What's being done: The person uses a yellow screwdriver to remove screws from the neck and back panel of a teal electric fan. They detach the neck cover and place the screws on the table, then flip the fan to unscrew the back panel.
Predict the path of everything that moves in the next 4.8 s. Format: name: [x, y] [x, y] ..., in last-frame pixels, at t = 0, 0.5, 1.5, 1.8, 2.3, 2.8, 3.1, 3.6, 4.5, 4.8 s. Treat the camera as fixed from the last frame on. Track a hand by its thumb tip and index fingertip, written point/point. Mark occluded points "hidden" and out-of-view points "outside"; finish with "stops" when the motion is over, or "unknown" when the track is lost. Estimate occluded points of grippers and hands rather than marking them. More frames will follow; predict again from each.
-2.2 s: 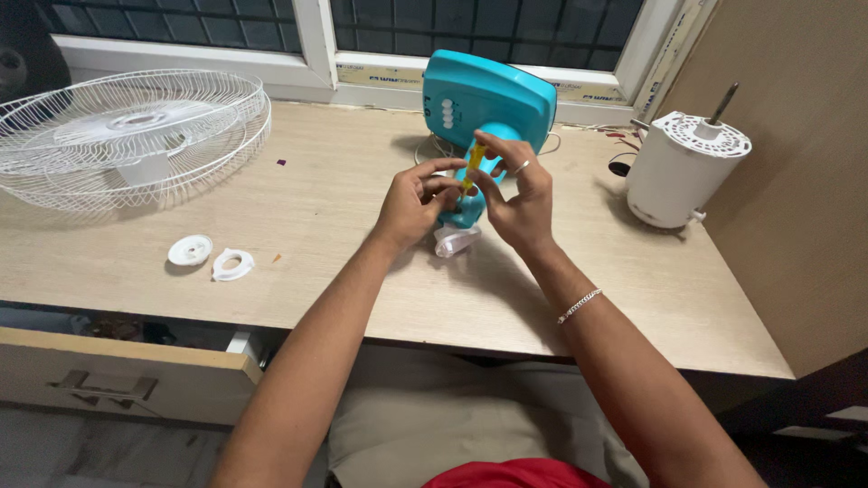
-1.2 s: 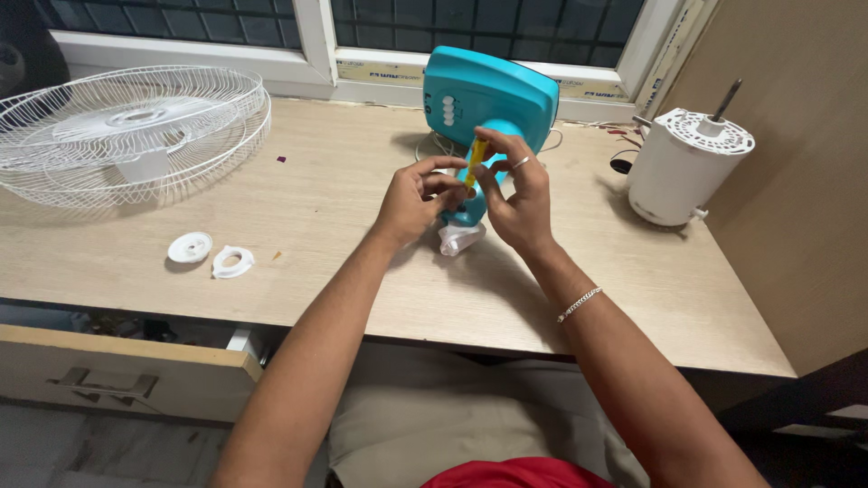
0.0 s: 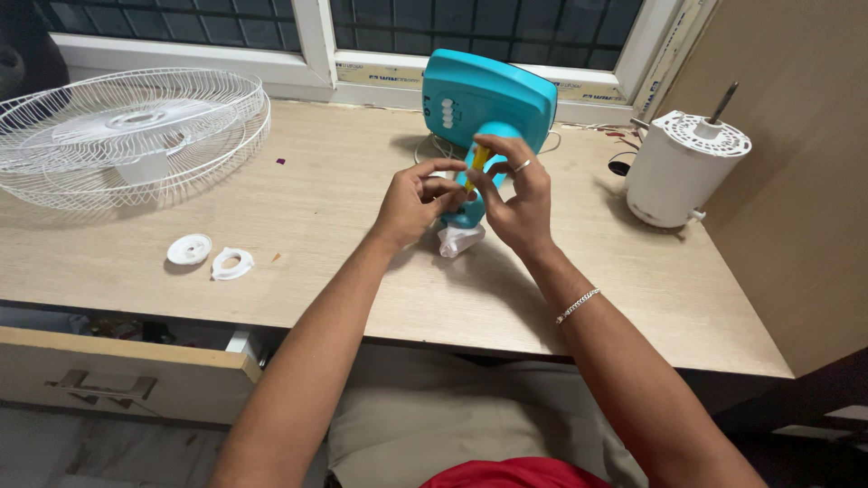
yellow screwdriver: [475, 168] [478, 167] [516, 167] [505, 159] [488, 163] [478, 163] stops
left hand: [461, 195]/[465, 167] [454, 181]/[453, 166] [466, 204]/[454, 192] [465, 204]/[455, 196] [465, 203]/[457, 198] [465, 203]/[457, 198] [465, 203]/[455, 198] [466, 203]/[447, 192] stops
right hand: [470, 172]/[477, 139] [470, 174]/[481, 135] [513, 161]/[522, 141] [498, 152]/[524, 121] [473, 166]/[500, 130] [462, 174]/[478, 136] [470, 170]/[477, 131] stops

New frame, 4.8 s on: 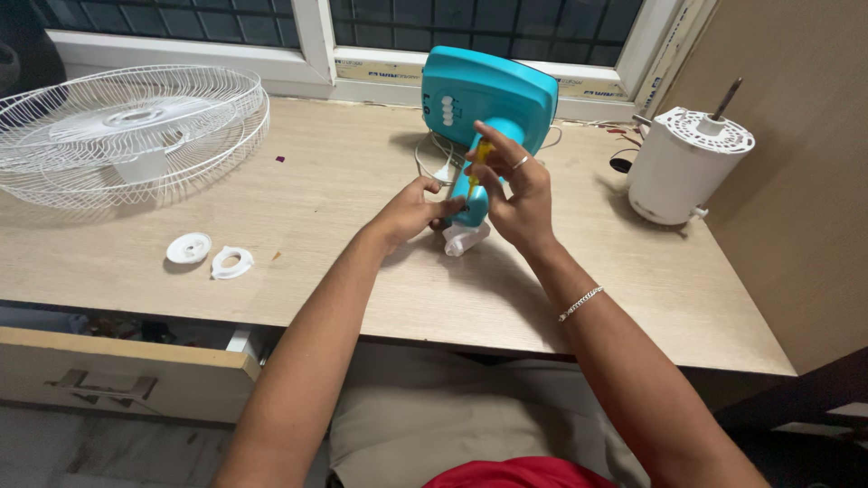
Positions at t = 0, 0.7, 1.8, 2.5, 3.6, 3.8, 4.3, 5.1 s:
left hand: [464, 202]/[443, 191] [465, 200]/[445, 193] [465, 201]/[450, 202] [466, 202]/[448, 198] [464, 202]/[448, 196] [465, 201]/[449, 200] [463, 200]/[453, 209] [463, 199]/[451, 212]

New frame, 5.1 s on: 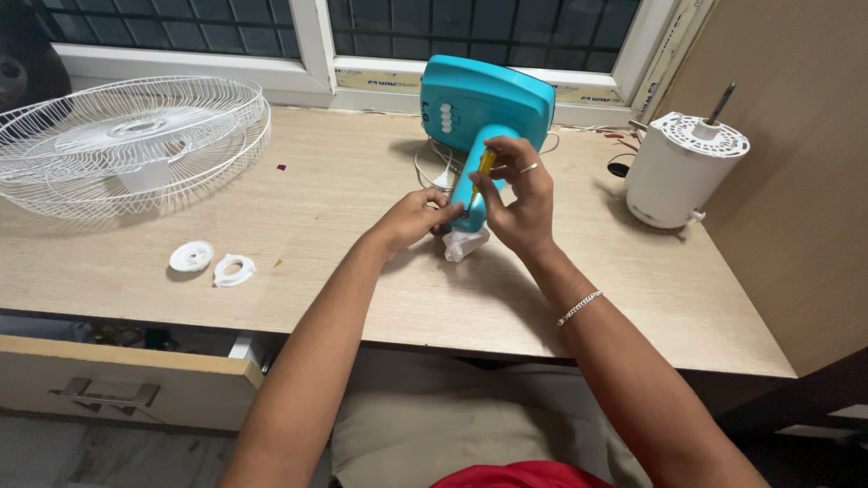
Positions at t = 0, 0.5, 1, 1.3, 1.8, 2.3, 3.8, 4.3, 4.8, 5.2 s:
yellow screwdriver: [483, 169] [494, 167] [501, 176] [500, 181] [499, 183] [498, 184] [465, 200] stops
left hand: [463, 205]/[452, 218] [463, 207]/[453, 217] [462, 207]/[451, 217] [461, 205]/[449, 217] [463, 201]/[450, 216] [462, 200]/[449, 217] [452, 186]/[446, 209] stops
right hand: [472, 175]/[487, 144] [489, 162]/[507, 137] [502, 161]/[522, 143] [501, 168]/[521, 155] [505, 167]/[518, 160] [502, 165]/[517, 159] [456, 213]/[457, 200] stops

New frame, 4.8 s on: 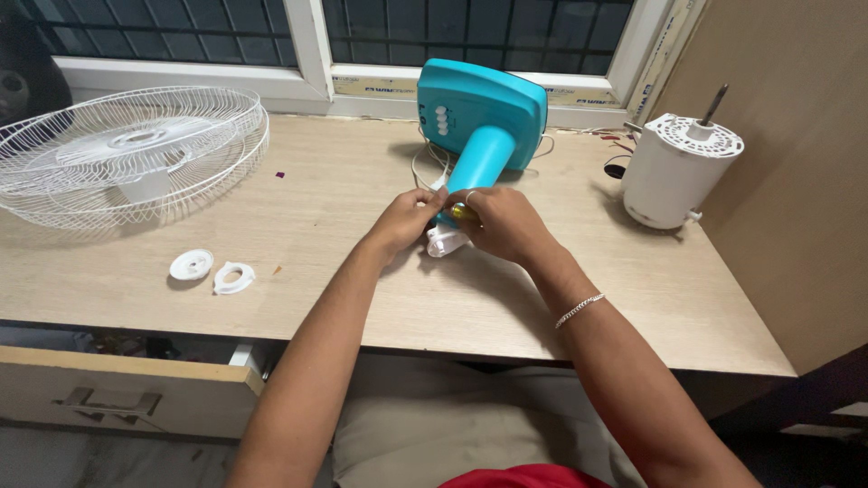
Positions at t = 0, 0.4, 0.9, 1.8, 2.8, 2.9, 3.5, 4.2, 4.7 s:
yellow screwdriver: [458, 211] [459, 207] [461, 204] [494, 171] [508, 199] [509, 192] [489, 228] [488, 234] [487, 236]
left hand: [446, 188]/[444, 211] [444, 188]/[442, 210] [443, 186]/[442, 210] [451, 194]/[441, 209] [432, 178]/[432, 193] [431, 175]/[432, 188] [437, 179]/[432, 183] [439, 182]/[432, 188] [441, 188]/[433, 191]
right hand: [463, 224]/[454, 206] [460, 220]/[452, 199] [461, 212]/[455, 198] [484, 171]/[483, 162] [506, 211]/[498, 208] [493, 202]/[486, 204] [467, 215]/[448, 211] [462, 225]/[445, 217] [465, 226]/[446, 220]

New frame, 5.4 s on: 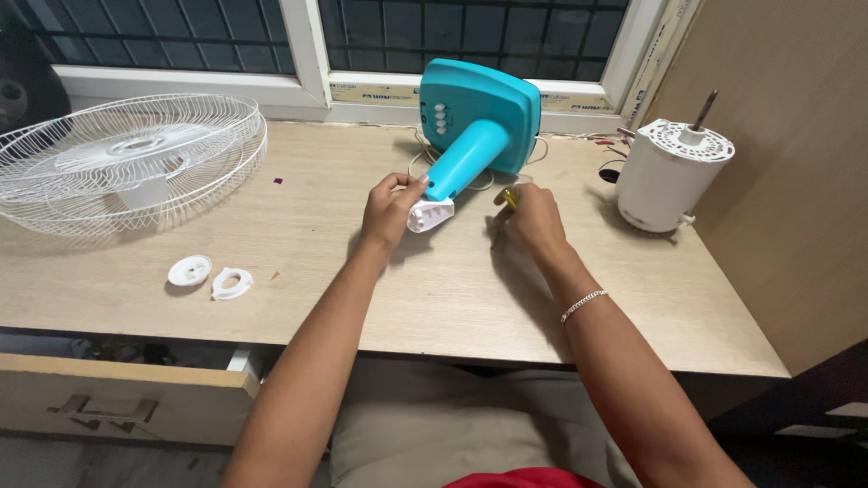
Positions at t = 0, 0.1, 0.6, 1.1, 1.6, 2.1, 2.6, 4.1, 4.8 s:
teal fan base with neck: [476, 129] [477, 127] [475, 127] [477, 127] [476, 127] [476, 128] [473, 128] [461, 145] [461, 145]
yellow screwdriver: [510, 199] [510, 201] [510, 193] [474, 232] [537, 176] [547, 189] [550, 195] [538, 220] [544, 250]
white plastic neck cover: [430, 214] [430, 214] [430, 214] [436, 222] [509, 173] [527, 192] [524, 195] [567, 204] [567, 204]
left hand: [424, 179]/[422, 187] [425, 180]/[422, 188] [424, 179]/[419, 183] [433, 187]/[427, 192] [419, 177]/[412, 183] [418, 178]/[413, 185] [409, 172]/[404, 183] [512, 257]/[499, 219] [499, 239]/[496, 231]
right hand: [510, 213]/[498, 201] [500, 221]/[503, 208] [497, 197]/[494, 189] [445, 199]/[447, 218] [518, 172]/[525, 166] [526, 200]/[539, 183] [523, 197]/[536, 204] [541, 235]/[533, 211] [508, 242]/[501, 227]

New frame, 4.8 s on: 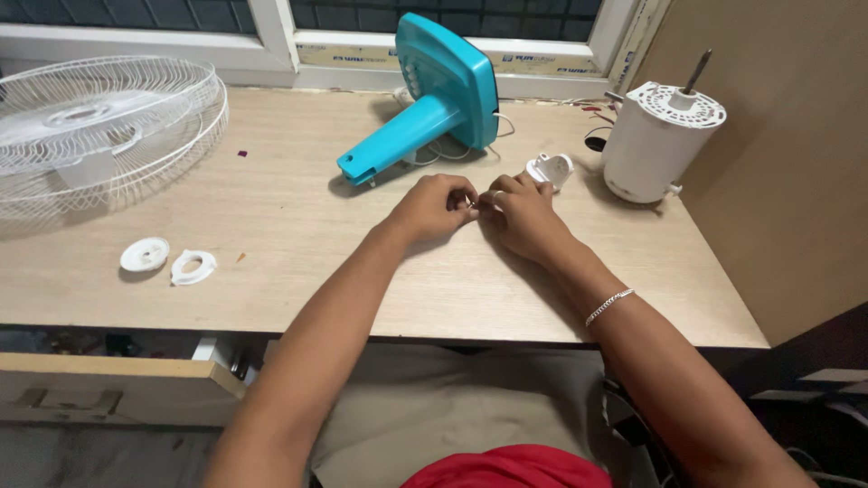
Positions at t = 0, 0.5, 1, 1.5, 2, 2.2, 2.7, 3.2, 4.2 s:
yellow screwdriver: [521, 227] [526, 259] stops
metal screw: [469, 205] [458, 245] [469, 261] stops
left hand: [477, 215]/[475, 207] [466, 254]/[460, 242] [466, 261]/[448, 270] [463, 264]/[462, 265] stops
right hand: [487, 218]/[480, 202] [491, 228]/[490, 226] [479, 268]/[482, 263] [478, 268]/[476, 264] [477, 271]/[471, 262] stops

